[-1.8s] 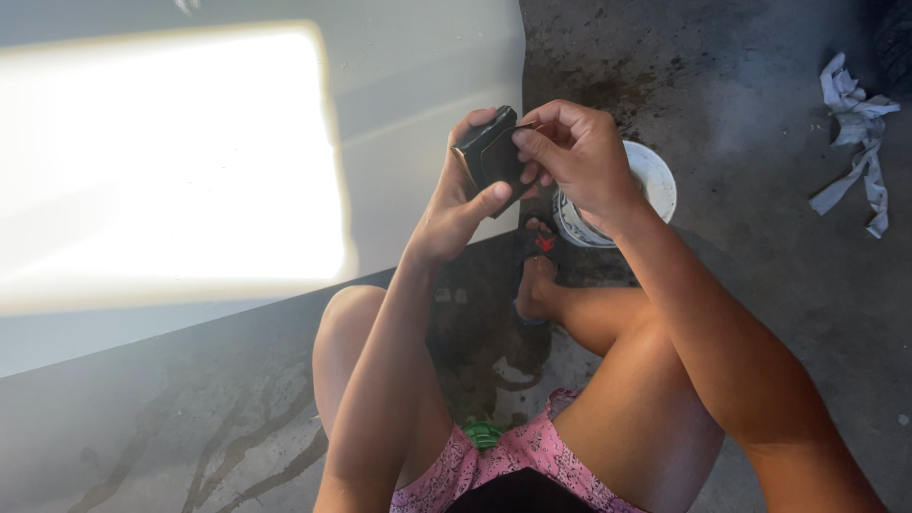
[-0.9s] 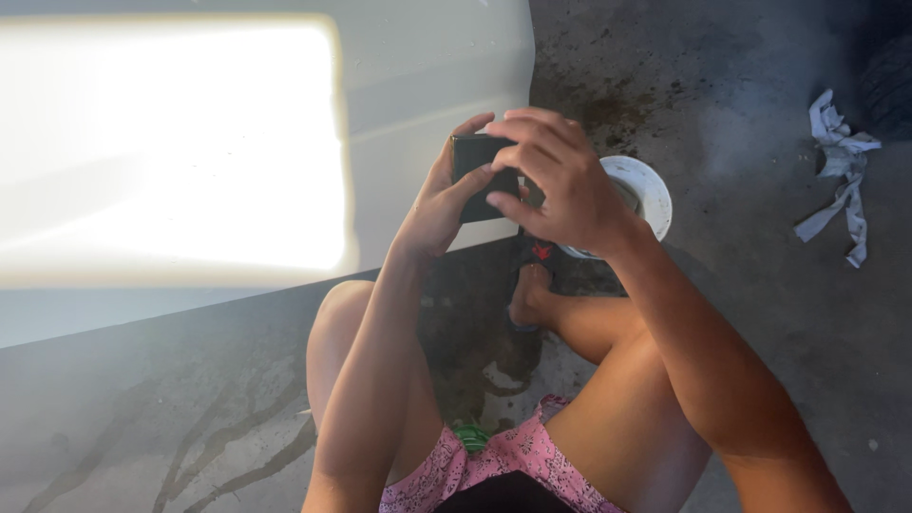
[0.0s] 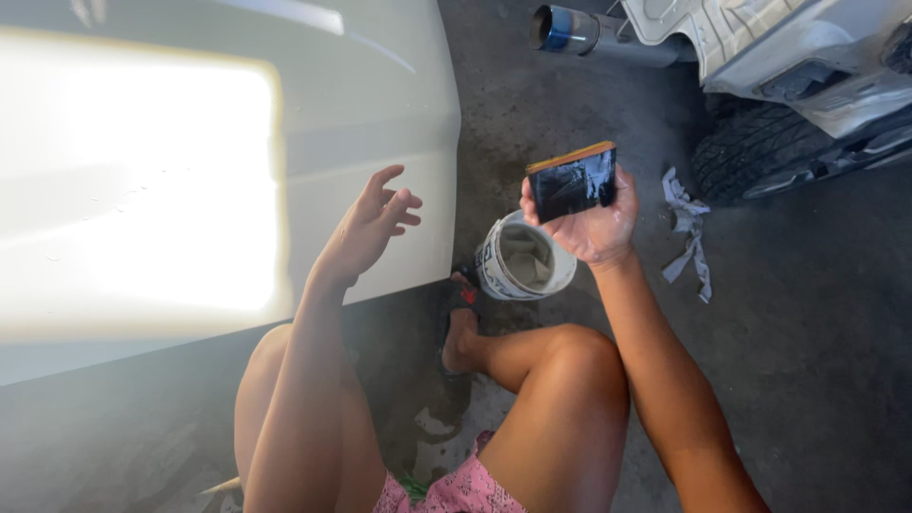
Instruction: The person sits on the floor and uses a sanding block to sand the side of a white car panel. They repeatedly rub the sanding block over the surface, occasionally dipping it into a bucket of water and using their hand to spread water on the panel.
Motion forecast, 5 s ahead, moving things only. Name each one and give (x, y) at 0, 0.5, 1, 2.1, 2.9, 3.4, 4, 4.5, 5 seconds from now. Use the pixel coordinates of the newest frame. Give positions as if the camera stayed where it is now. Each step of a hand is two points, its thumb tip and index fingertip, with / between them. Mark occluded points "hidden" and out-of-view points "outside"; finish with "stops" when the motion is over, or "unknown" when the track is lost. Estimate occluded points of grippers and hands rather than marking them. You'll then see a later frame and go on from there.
black sanding block: (573, 182) (518, 263) (522, 283) (406, 182) (397, 183) (426, 176) (449, 168) (461, 175) (425, 176)
left hand: (407, 191)/(402, 167) (306, 205)/(299, 193) (260, 254)/(238, 222) (261, 257)/(249, 224) stops
right hand: (620, 169)/(550, 172) (522, 242)/(506, 258) (507, 269)/(502, 277) (398, 204)/(400, 181) (375, 193)/(395, 177) (400, 187)/(421, 173) (431, 173)/(448, 172) (445, 179)/(460, 171) (412, 194)/(420, 170)

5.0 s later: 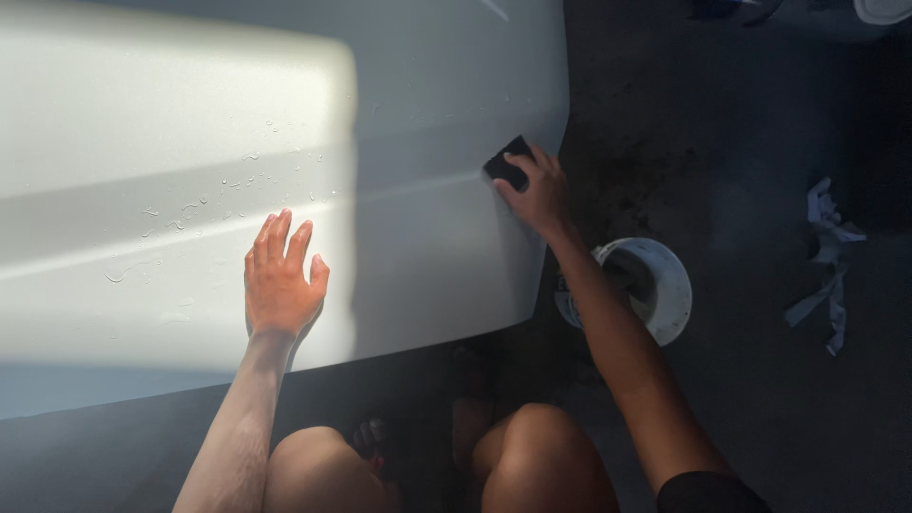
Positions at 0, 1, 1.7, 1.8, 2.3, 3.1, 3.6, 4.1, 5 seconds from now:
black sanding block: (512, 165) (345, 176) (463, 138) (473, 142) (404, 160) (471, 145) (499, 142) (483, 156) (419, 241)
right hand: (493, 186)/(506, 156) (365, 212)/(349, 181) (442, 174)/(438, 143) (446, 177)/(446, 146) (391, 190)/(389, 156) (453, 171)/(459, 138) (481, 170)/(484, 139) (474, 185)/(472, 153) (423, 269)/(423, 236)

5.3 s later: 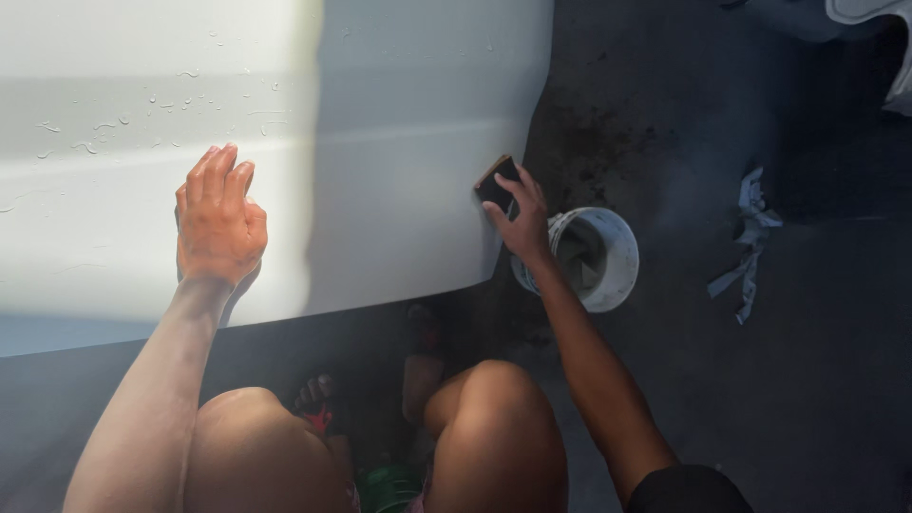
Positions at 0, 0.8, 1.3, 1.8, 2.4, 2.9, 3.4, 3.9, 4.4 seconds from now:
black sanding block: (499, 185) (436, 121) (495, 100) (426, 102) (420, 105) (329, 129) (338, 108) (456, 83) (530, 76)
left hand: (250, 205)/(251, 163) (249, 209)/(247, 170) (255, 210)/(251, 168) (252, 213)/(249, 166) (242, 216)/(246, 173) (230, 219)/(240, 174) (221, 222)/(228, 181) (222, 218)/(225, 178) (232, 217)/(231, 180)
right hand: (467, 212)/(479, 181) (416, 155)/(420, 121) (472, 128)/(476, 90) (428, 138)/(419, 107) (422, 144)/(415, 113) (343, 165)/(333, 133) (344, 140)/(354, 106) (428, 103)/(450, 79) (498, 74)/(520, 57)

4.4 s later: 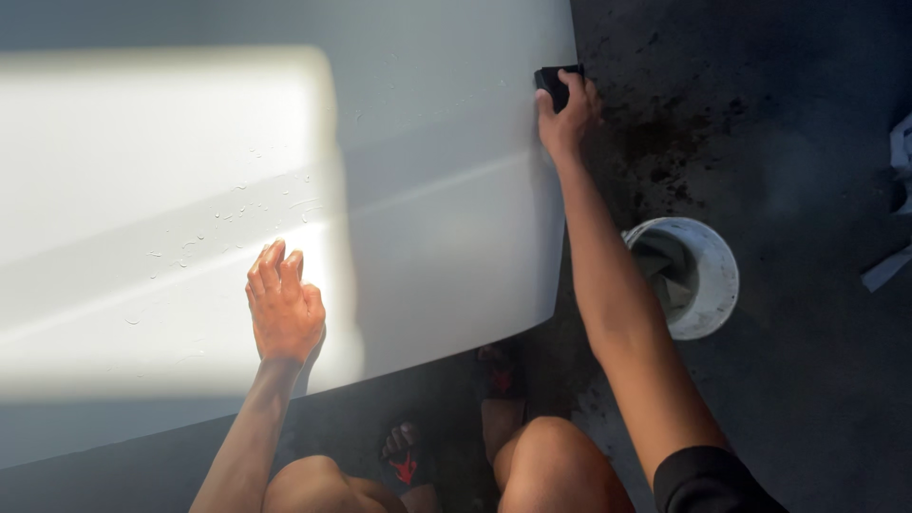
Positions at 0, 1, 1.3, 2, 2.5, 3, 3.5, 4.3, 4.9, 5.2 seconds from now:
black sanding block: (560, 88) (454, 134) (455, 137) (421, 154) (531, 108) (556, 106) (557, 127) (668, 219) (646, 268) (677, 278)
right hand: (526, 96)/(546, 73) (455, 161)/(459, 124) (441, 163)/(450, 130) (421, 177)/(430, 144) (496, 122)/(518, 98) (520, 110)/(547, 88) (516, 130)/(537, 104) (654, 223)/(673, 203) (619, 246)/(597, 262) (689, 254)/(664, 257)

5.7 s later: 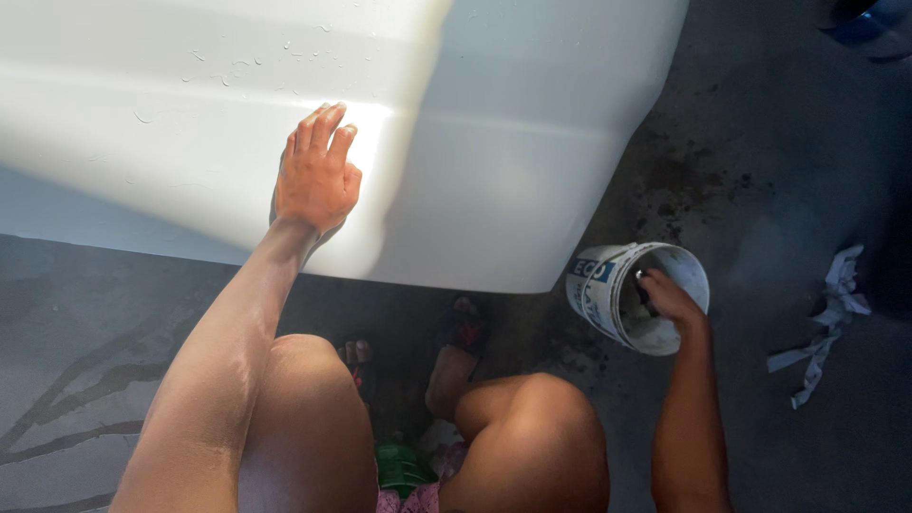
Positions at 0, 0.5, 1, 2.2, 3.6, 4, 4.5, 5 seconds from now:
black sanding block: (647, 289) (641, 295) (739, 281) (491, 110) (649, 131) (536, 92) (538, 99) (575, 90)
left hand: (345, 167)/(351, 132) (347, 168)/(352, 135) (342, 171)/(349, 136) (335, 171)/(344, 137) (325, 171)/(336, 130) (316, 171)/(331, 129) (313, 173)/(327, 132) (321, 171)/(331, 127)
right hand: (641, 275)/(644, 265) (624, 301)/(640, 280) (696, 281)/(734, 276) (473, 147)/(475, 110) (622, 126)/(648, 99) (524, 113)/(543, 80) (519, 112)/(542, 80) (559, 98)/(585, 69)

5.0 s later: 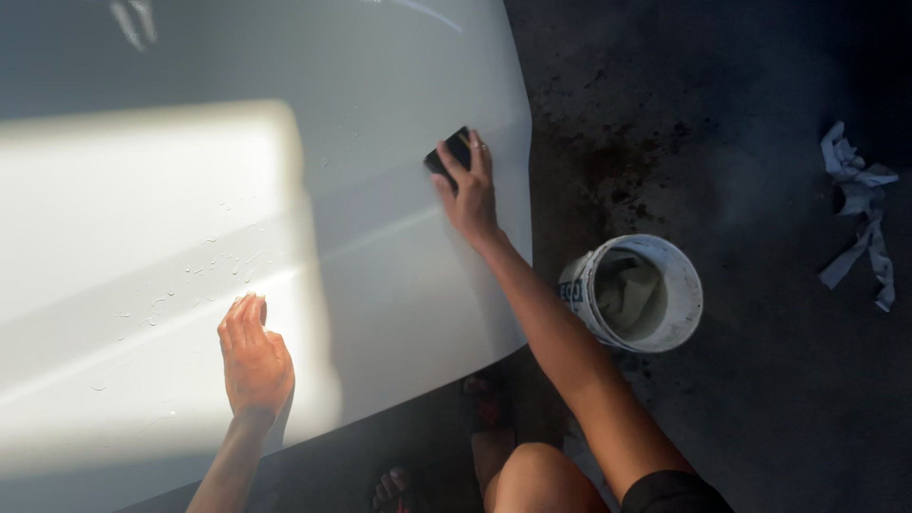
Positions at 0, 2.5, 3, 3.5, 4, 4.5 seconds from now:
black sanding block: (452, 157) (531, 182) (526, 195) (526, 203) (527, 210) (521, 209)
left hand: (268, 336)/(259, 298) (301, 337)/(279, 298) (459, 238)/(464, 194) (497, 207)/(494, 157) stops
right hand: (443, 170)/(450, 138) (519, 183)/(527, 162) (515, 200)/(525, 177) (512, 196)/(523, 171) (517, 200)/(526, 176) (509, 202)/(519, 180)

